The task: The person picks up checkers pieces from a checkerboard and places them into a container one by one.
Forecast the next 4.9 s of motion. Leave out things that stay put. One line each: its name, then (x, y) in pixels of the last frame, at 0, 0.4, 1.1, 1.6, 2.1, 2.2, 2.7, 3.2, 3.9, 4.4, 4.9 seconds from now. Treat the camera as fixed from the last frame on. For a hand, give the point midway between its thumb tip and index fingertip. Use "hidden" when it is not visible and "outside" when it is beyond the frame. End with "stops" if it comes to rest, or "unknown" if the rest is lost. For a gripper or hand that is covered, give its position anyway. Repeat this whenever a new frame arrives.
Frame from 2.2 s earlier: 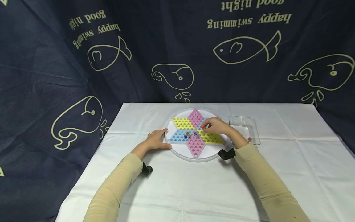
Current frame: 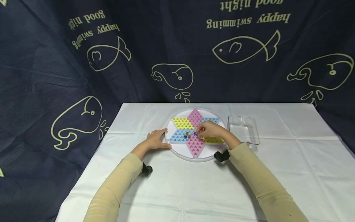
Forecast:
clear greenish glass marble: (198, 134) (201, 129) (213, 123) (223, 122) (230, 120) (233, 120) (241, 121) (243, 122) (233, 133) hidden hidden
right hand: (202, 136) (205, 131) (216, 125) (226, 123) (235, 121) (236, 121) (244, 121) (247, 122) (238, 122) (216, 122) (203, 126)

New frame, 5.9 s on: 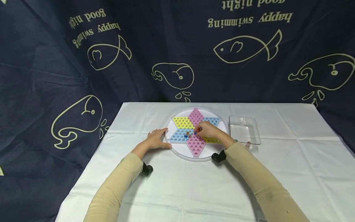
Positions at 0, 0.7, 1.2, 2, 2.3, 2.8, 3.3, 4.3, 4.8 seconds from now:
blue glass marble: (196, 133) (196, 133) (197, 131) (205, 124) (210, 122) (216, 119) (226, 116) (239, 118) (233, 137)
right hand: (199, 135) (198, 135) (200, 132) (208, 125) (211, 122) (218, 120) (228, 117) (241, 118) (240, 118)

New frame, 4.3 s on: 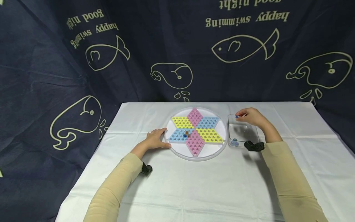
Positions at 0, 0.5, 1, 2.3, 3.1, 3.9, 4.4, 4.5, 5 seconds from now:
blue glass marble: (237, 117) (231, 137) stops
clear reddish glass marble: (189, 136) (189, 136) (189, 136) (189, 136) (188, 135) (189, 136) (190, 134) (191, 133) (197, 126)
right hand: (239, 117) (239, 117) (225, 120) (193, 134) (191, 137) (192, 138) (193, 136) (194, 134) (200, 127)

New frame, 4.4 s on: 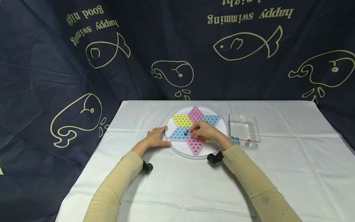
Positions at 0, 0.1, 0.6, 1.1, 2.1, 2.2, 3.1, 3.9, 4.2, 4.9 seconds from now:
clear reddish glass marble: (191, 133) (192, 131) (198, 125) (210, 117) (238, 113) (240, 113) (234, 135) stops
right hand: (194, 134) (195, 133) (201, 126) (213, 118) (240, 113) (243, 114) (250, 115) (234, 113) (220, 115) (201, 122)

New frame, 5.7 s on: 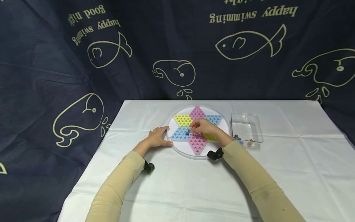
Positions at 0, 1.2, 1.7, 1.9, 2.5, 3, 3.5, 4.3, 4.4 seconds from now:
orange glass marble: (189, 131) (191, 131) (192, 131) (195, 128) (209, 119) (223, 113) (236, 112) (251, 113) (252, 114)
right hand: (194, 130) (193, 134) (195, 133) (197, 131) (211, 119) (225, 114) (238, 112) (252, 112) (253, 113)

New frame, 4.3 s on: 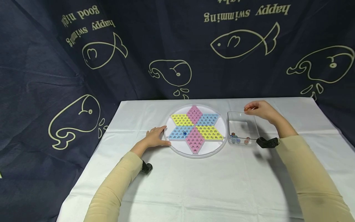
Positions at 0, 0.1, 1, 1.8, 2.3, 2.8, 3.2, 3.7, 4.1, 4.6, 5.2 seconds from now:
orange glass marble: (246, 111) (247, 112) (233, 131) stops
right hand: (248, 110) (249, 111) (251, 112) (234, 111) (223, 112) (215, 113) (209, 115) (200, 119) (192, 124) (187, 132) (187, 135)

